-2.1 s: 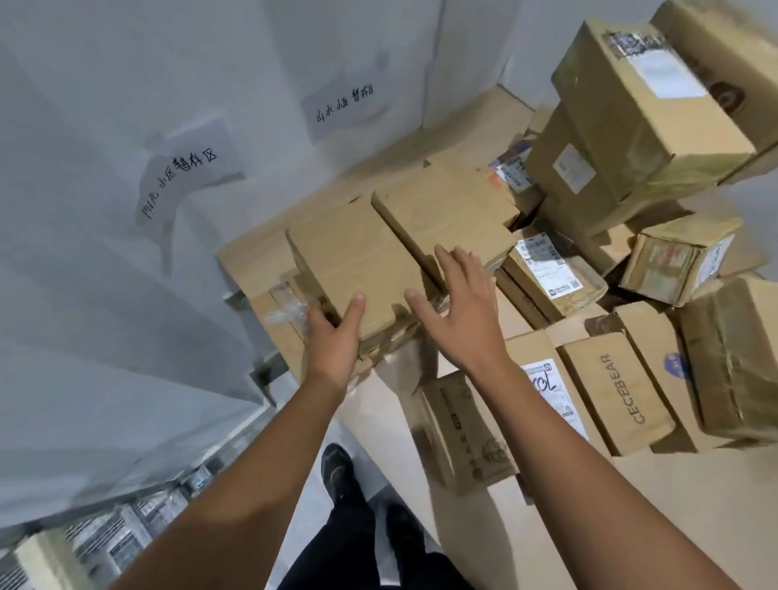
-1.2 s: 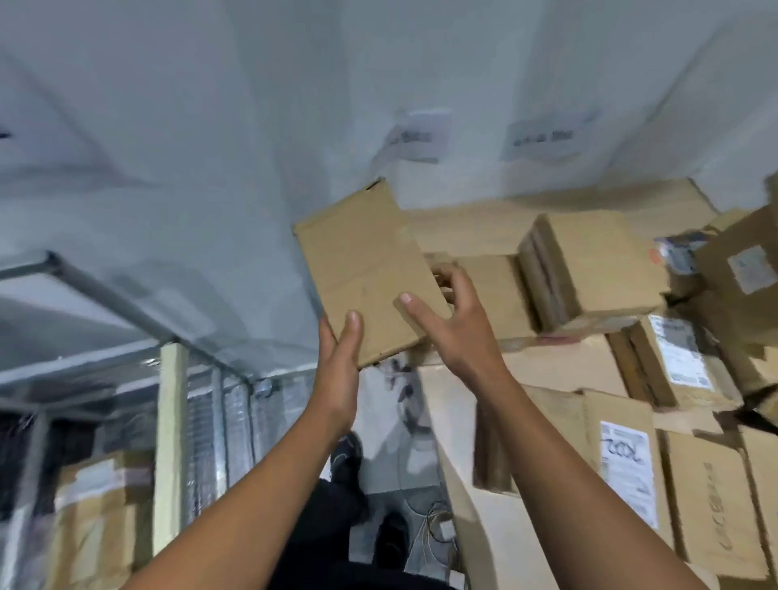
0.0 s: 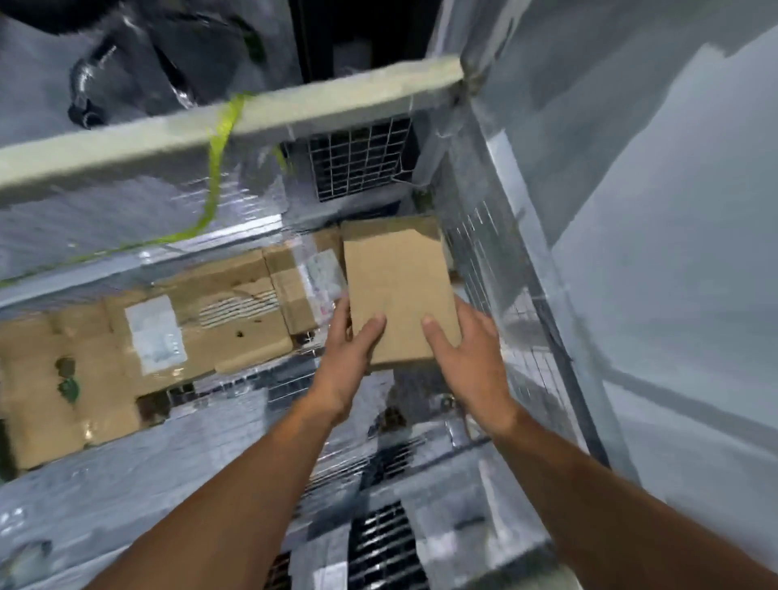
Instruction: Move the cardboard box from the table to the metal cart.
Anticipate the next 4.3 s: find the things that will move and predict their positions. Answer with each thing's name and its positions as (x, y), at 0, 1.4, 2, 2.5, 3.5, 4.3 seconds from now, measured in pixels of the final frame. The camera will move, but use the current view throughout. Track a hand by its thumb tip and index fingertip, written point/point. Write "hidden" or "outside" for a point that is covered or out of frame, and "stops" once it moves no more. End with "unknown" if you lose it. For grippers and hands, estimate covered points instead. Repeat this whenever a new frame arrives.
plain brown cardboard box: (399, 290) (403, 266) stops
left hand: (385, 313)/(359, 286) (363, 313)/(348, 275) (338, 458)/(299, 368) unknown
right hand: (431, 311)/(437, 289) (387, 326)/(396, 295) (423, 467)/(484, 397) unknown

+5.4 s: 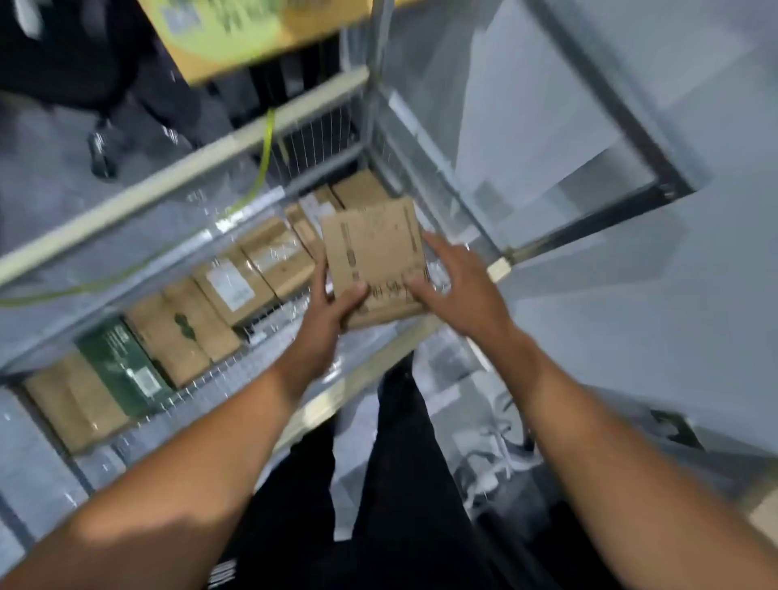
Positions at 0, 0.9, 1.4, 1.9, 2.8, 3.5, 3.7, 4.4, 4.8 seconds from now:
small cardboard box with cartoon print: (376, 259) (412, 267) (416, 261) stops
cardboard box with label marked 7022: outside outside outside outside outside outside outside (630, 552) (311, 324)
left hand: (371, 285)/(332, 249) (412, 280)/(394, 265) (368, 254)/(343, 250) (448, 311)/(428, 260) outside outside outside outside/(582, 514) (309, 358)/(278, 309)
right hand: (405, 270)/(423, 229) (402, 224)/(400, 203) (388, 224)/(398, 203) (486, 345)/(525, 322) outside outside outside outside (325, 395)/(331, 339)

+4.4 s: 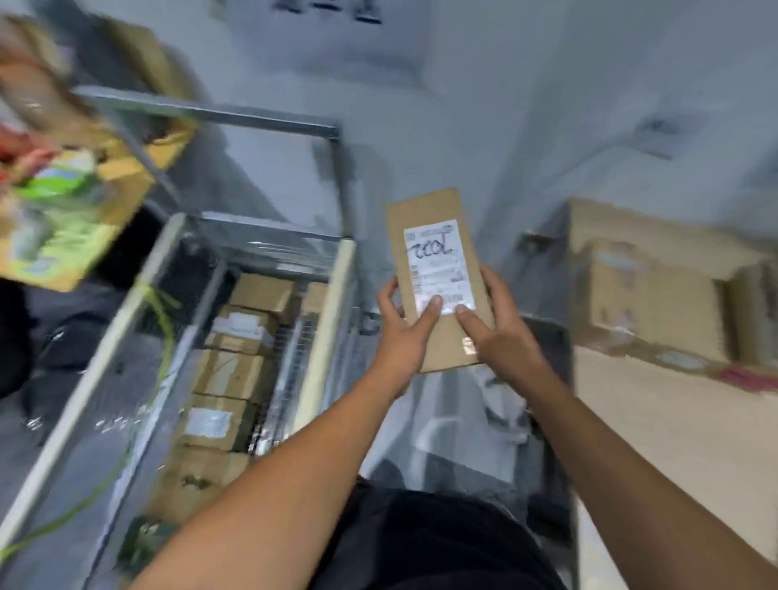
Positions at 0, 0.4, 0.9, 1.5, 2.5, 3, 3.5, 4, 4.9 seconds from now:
cardboard box with label marked 7022: (439, 275) (210, 321) (213, 339) (290, 333) (301, 333) stops
plain brown cardboard box: (759, 310) (759, 310) (759, 310) (759, 310) (759, 310) (759, 310) (759, 310) (759, 310) outside
left hand: (436, 299)/(401, 278) (229, 334)/(201, 335) (216, 343)/(198, 364) (289, 334)/(275, 347) (305, 335)/(296, 348) (281, 294)/(260, 297) (501, 288)/(483, 262) (702, 343)/(680, 312) outside
right hand: (458, 308)/(468, 265) (237, 327)/(211, 294) (226, 324)/(223, 305) (285, 318)/(284, 315) (304, 321)/(286, 310) (278, 276)/(281, 258) (549, 306)/(578, 286) outside outside

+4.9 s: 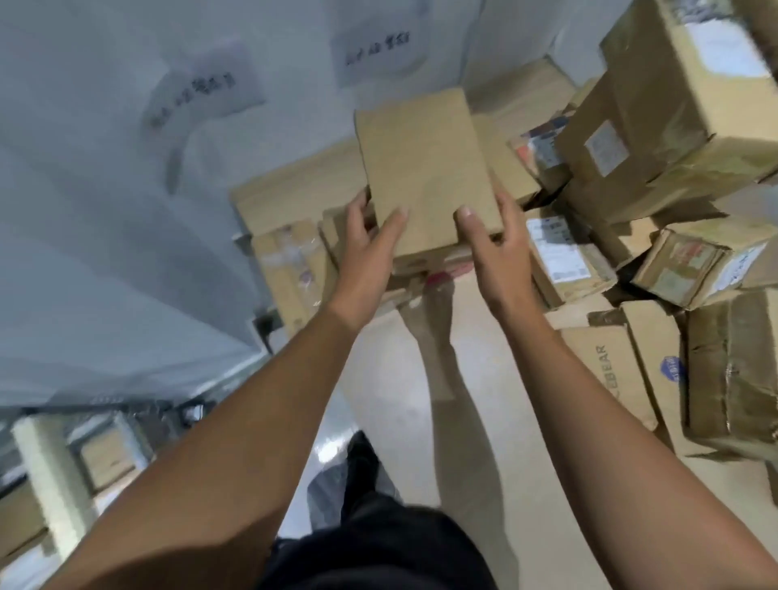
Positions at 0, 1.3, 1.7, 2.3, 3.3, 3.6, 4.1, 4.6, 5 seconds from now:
plain brown cardboard box: (427, 174) outside (103, 575) (133, 552) (125, 552) stops
cardboard box with scribbled-out label: (705, 75) (705, 75) (705, 75) (705, 75) (705, 75) (705, 75) (705, 75) (699, 75) (648, 159)
left hand: (405, 211)/(377, 194) outside outside (144, 554)/(142, 575) (30, 577)/(33, 504) (321, 419)/(291, 359) (648, 196)/(582, 175) (726, 90)/(643, 70) (658, 195)/(620, 156)
right hand: (462, 208)/(482, 185) outside (91, 570)/(90, 560) (138, 541)/(101, 533) (168, 523)/(199, 448) (375, 413)/(418, 353) (742, 238)/outside outside (761, 167)/outside

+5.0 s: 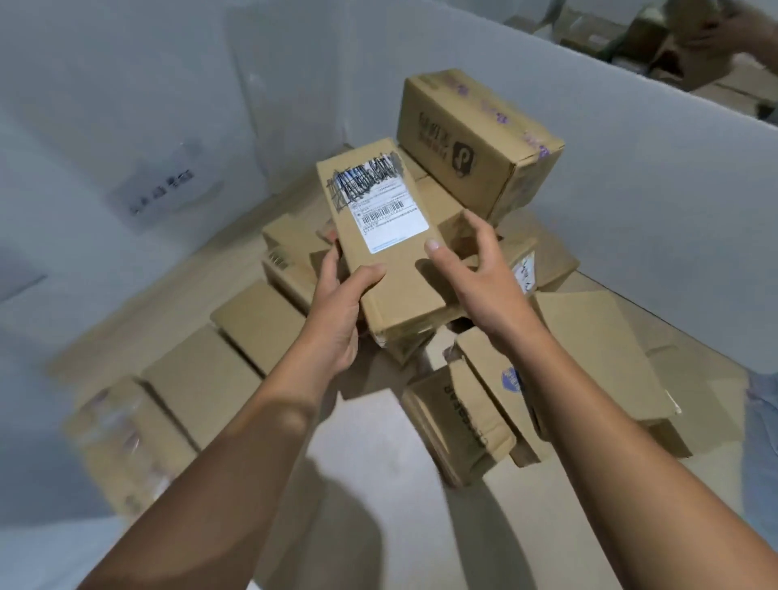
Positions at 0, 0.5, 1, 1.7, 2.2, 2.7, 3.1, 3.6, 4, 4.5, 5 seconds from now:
cardboard box with scribbled-out label: (385, 237) outside outside outside outside outside outside stops
left hand: (388, 272)/(363, 242) (2, 578)/outside outside outside outside outside outside outside outside (242, 389)/(218, 366) (466, 131)/(427, 113)
right hand: (429, 240)/(462, 206) (71, 579)/(74, 490) outside outside outside outside outside outside outside (304, 367)/(327, 315) (530, 162)/(566, 146)

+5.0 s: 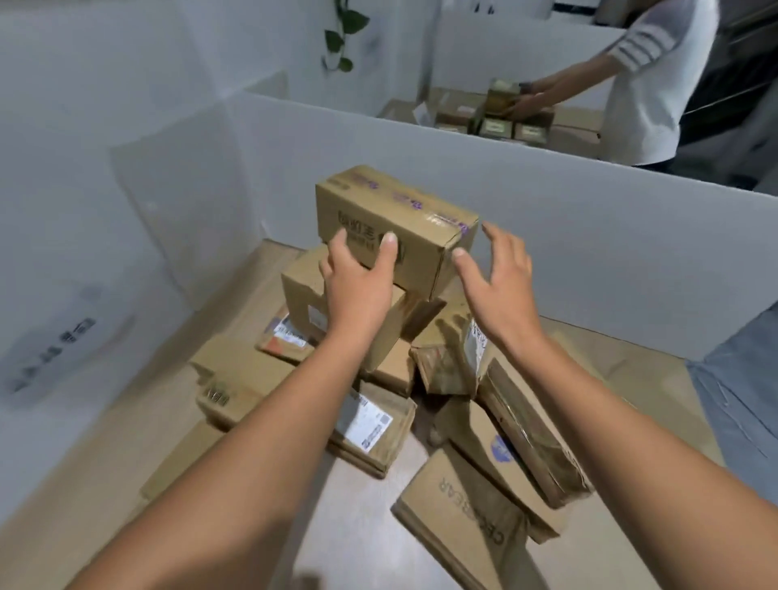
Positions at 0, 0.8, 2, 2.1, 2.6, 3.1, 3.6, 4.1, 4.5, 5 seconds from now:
cardboard box with purple-printed tape: (395, 225) (380, 219) hidden hidden hidden outside outside outside outside outside
left hand: (390, 234)/(346, 220) (379, 243)/(323, 226) unknown
right hand: (458, 249)/(483, 224) (408, 243)/(412, 212) unknown

